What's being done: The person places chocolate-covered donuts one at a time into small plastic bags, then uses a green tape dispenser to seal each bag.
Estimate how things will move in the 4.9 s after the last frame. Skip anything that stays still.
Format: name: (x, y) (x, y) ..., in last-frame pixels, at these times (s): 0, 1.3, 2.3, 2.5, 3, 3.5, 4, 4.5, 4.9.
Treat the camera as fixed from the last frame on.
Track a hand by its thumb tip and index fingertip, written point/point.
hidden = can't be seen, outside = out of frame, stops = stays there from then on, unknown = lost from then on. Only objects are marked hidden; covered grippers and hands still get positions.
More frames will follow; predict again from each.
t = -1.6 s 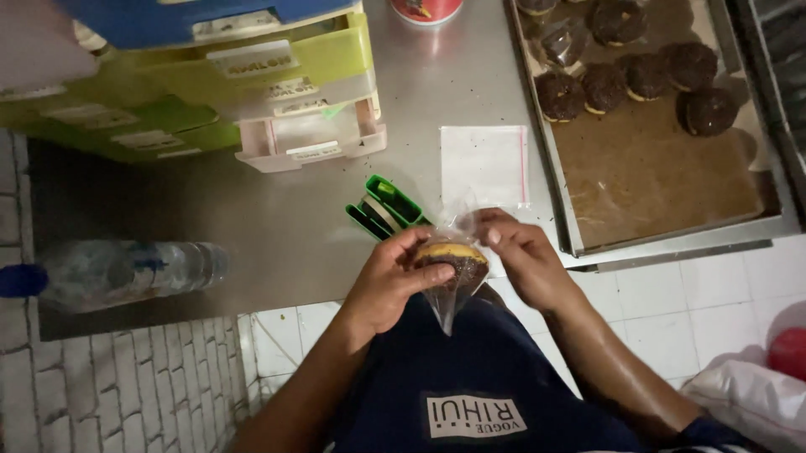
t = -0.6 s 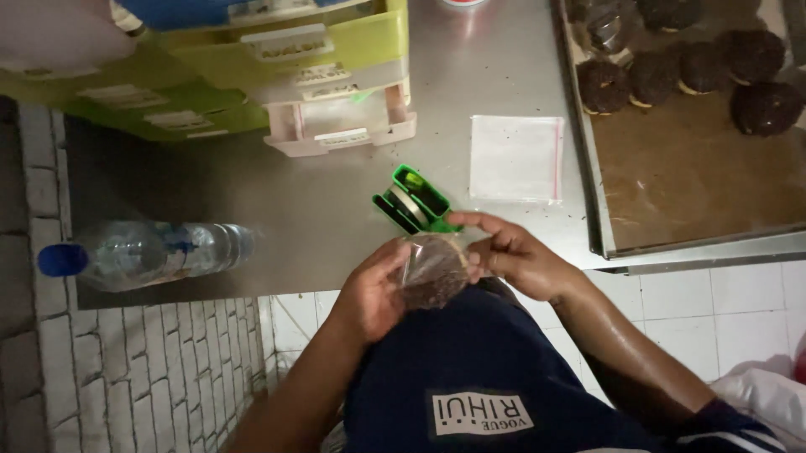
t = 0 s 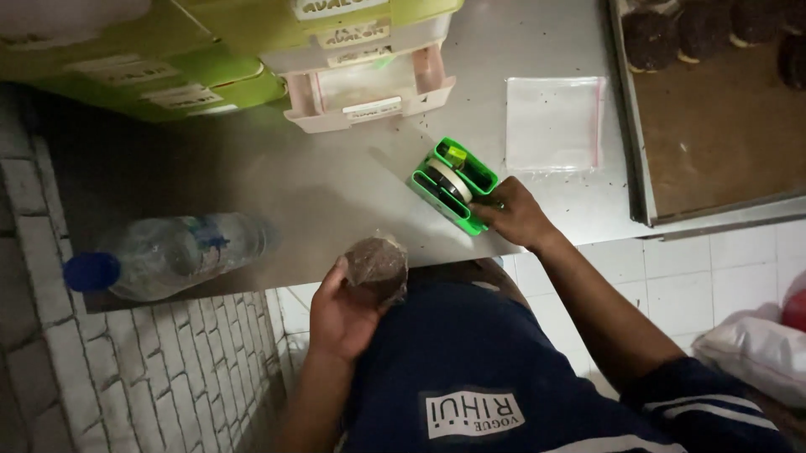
bagged chocolate donut: (375, 267) (490, 355) (575, 382) (577, 373) (567, 206) (676, 146) outside outside outside
left hand: (339, 255)/(366, 245) (504, 395)/(511, 336) outside/(696, 423) (637, 427)/(674, 406) (508, 206)/(489, 177) (524, 184)/(509, 161) (586, 165)/(562, 151) (578, 161)/(557, 149) (543, 169)/(549, 155)
right hand: (469, 209)/(473, 216) (559, 270)/(571, 251) (613, 350)/(623, 311) (604, 318)/(614, 291) (634, 182)/(574, 191) (743, 127)/(678, 126) outside outside (736, 133)/(724, 124)

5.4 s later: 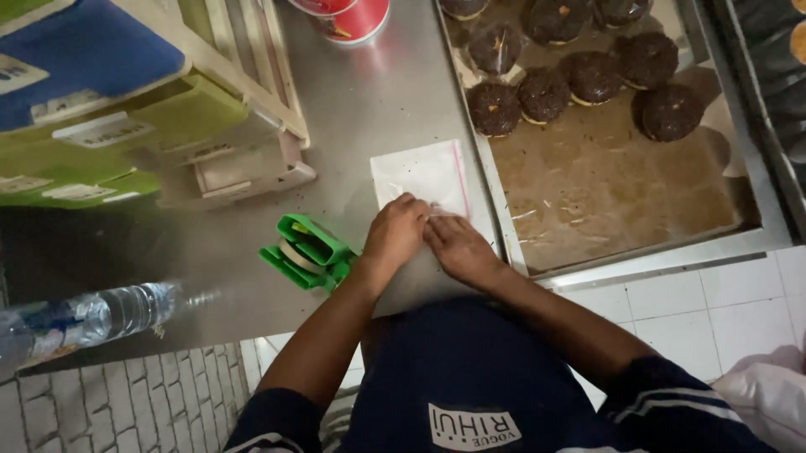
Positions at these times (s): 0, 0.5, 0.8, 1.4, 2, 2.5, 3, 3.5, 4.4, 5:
small clear plastic bag: (426, 208) (428, 225) (447, 248) (454, 258) (445, 248) (459, 243) (449, 238) (470, 243) (499, 218) (472, 235)
left hand: (424, 218)/(424, 220) (433, 244)/(428, 225) (426, 234)/(431, 226) (421, 245)/(416, 221) (454, 263)/(459, 216) (459, 256)/(460, 221) (438, 244)/(387, 166) (437, 240)/(421, 212) (425, 246)/(420, 225) (406, 183)/(447, 177)
right hand: (431, 242)/(424, 230) (435, 238)/(434, 237) (450, 245)/(451, 208) (482, 229)/(488, 214) (459, 246)/(457, 253) (460, 251)/(464, 224) (510, 250)/(511, 253) (537, 230)/(524, 239) (512, 267)/(542, 188) (496, 274)/(511, 248)

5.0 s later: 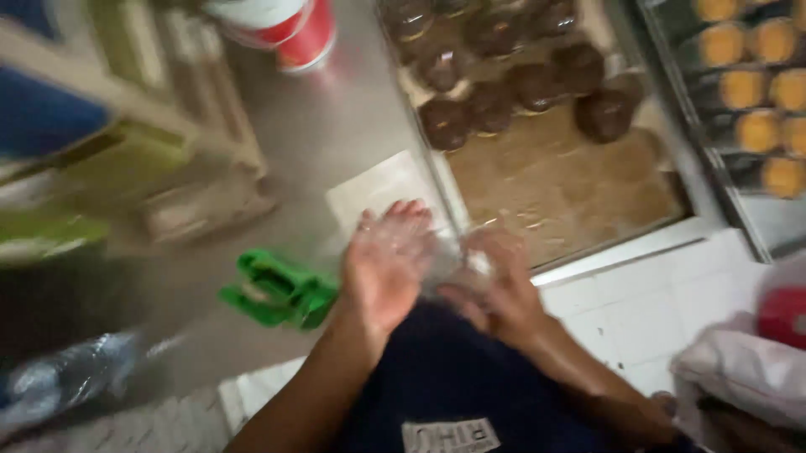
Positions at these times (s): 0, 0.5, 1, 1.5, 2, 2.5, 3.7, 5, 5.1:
chocolate-covered donut: (604, 115) (604, 115) (601, 150) (461, 252) (410, 247) (373, 224) (436, 251) stops
small clear plastic bag: (428, 255) (327, 265) (346, 240) (382, 242) (405, 249) (385, 235) (452, 237) (446, 230) (439, 235)
left hand: (360, 209)/(400, 199) (274, 239)/(306, 225) (294, 221)/(325, 200) (328, 196)/(356, 191) (341, 208)/(384, 198) (327, 207)/(370, 189) (406, 215)/(438, 221) (425, 229)/(438, 237) (419, 230)/(431, 237)
right hand: (454, 292)/(465, 267) (662, 156)/(612, 135) (644, 170)/(613, 162) (543, 236)/(489, 235) (496, 211)/(432, 230) (458, 255)/(435, 236) (563, 188)/(530, 157) (499, 200)/(471, 185) (493, 238)/(517, 168)

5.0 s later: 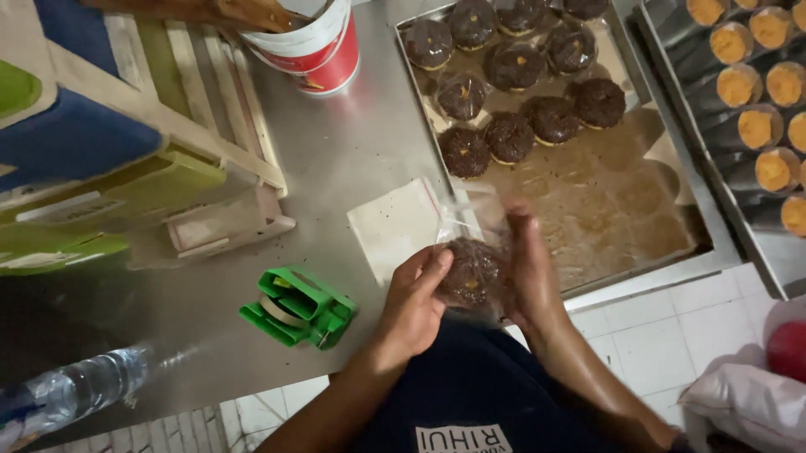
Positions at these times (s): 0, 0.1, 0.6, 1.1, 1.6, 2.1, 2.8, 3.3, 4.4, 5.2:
green tape dispenser: (297, 310) (297, 310) (297, 310) (297, 310) (297, 310) (287, 309) (316, 317) (327, 303) (195, 414) (311, 324)
chocolate-covered donut: (469, 273) (464, 272) (455, 301) (444, 319) (290, 373) (214, 436) outside outside outside (484, 314)
small clear plastic bag: (471, 255) (463, 260) (459, 296) (445, 314) (291, 376) (216, 437) outside outside outside (485, 316)
left hand: (451, 254)/(462, 262) (444, 254)/(454, 262) (463, 272)/(470, 266) (435, 285)/(439, 282) (255, 344)/(281, 343) (170, 429)/(199, 410) outside/(168, 432) outside outside (248, 372)/(259, 324)
right hand: (525, 228)/(495, 212) (524, 267)/(546, 199) (498, 271)/(470, 266) (460, 283)/(450, 273) (396, 325)/(387, 298) (319, 315)/(333, 324) (369, 348)/(365, 357) (364, 344)/(365, 340) outside (537, 306)/(482, 286)

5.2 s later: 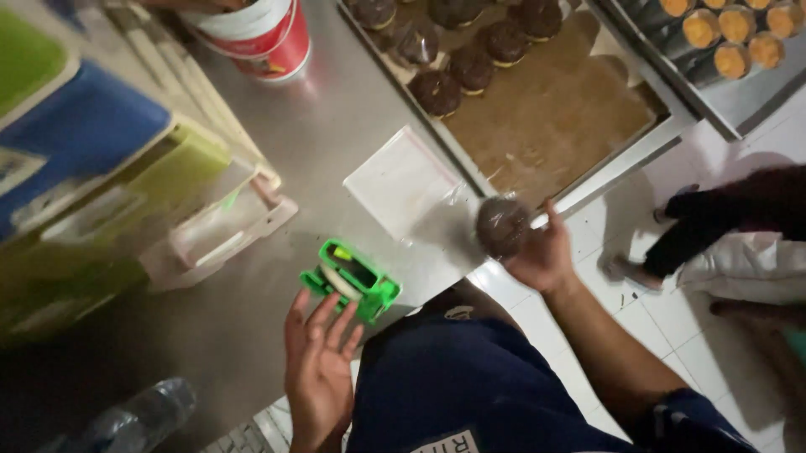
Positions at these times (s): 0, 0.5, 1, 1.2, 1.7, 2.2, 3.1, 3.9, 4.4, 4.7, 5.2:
chocolate-covered donut: (502, 226) (597, 86) (600, 79) stops
small clear plastic bag: (504, 226) (598, 85) (601, 78) stops
small clear plastic bag: hidden hidden hidden hidden (402, 194) (413, 201) (391, 340) (311, 383) (379, 280) (398, 261) (354, 263)
left hand: (315, 329)/(304, 293) (338, 281)/(321, 263) (414, 225)/(408, 210) (411, 207)/(407, 204) (405, 206)/(403, 195) (432, 251)/(423, 233) (373, 336)/(350, 306) (306, 420)/(245, 364) (277, 306)/(286, 291) (321, 243)/(363, 219) (304, 253)/(314, 257)
right hand: (548, 198)/(492, 203) (633, 45)/(625, 78) (494, 210)/(476, 202) (457, 228)/(437, 221) (417, 213)/(413, 207) (414, 210)/(421, 207) (429, 316)/(417, 291) (341, 416)/(296, 346) (405, 361)/(387, 263) (428, 315)/(423, 258) (504, 85)/(463, 98)

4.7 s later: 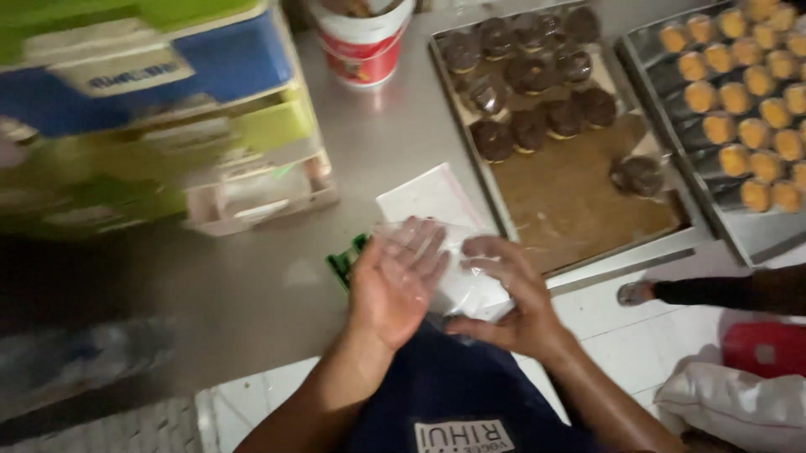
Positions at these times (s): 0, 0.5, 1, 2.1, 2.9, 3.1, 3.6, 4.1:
chocolate-covered donut: (491, 140) (491, 140) (496, 136) (502, 188) (410, 282) (381, 272) (348, 243) (362, 258)
small clear plastic bag: (441, 267) (398, 256) (405, 253) (345, 258) (423, 290) (394, 272) (360, 243) (374, 247)
left hand: (375, 229)/(415, 221) (358, 232)/(367, 238) (358, 230)/(376, 225) (296, 242)/(320, 226) (357, 261)/(391, 246) (326, 267)/(367, 237) (266, 272)/(312, 211) (265, 269)/(340, 206)
right hand: (456, 323)/(470, 268) (560, 154)/(518, 154) (501, 166)/(508, 152) (525, 211)/(533, 208) (446, 288)/(440, 284) (428, 269)/(426, 269) (415, 239)/(410, 247) (445, 246)/(442, 250)

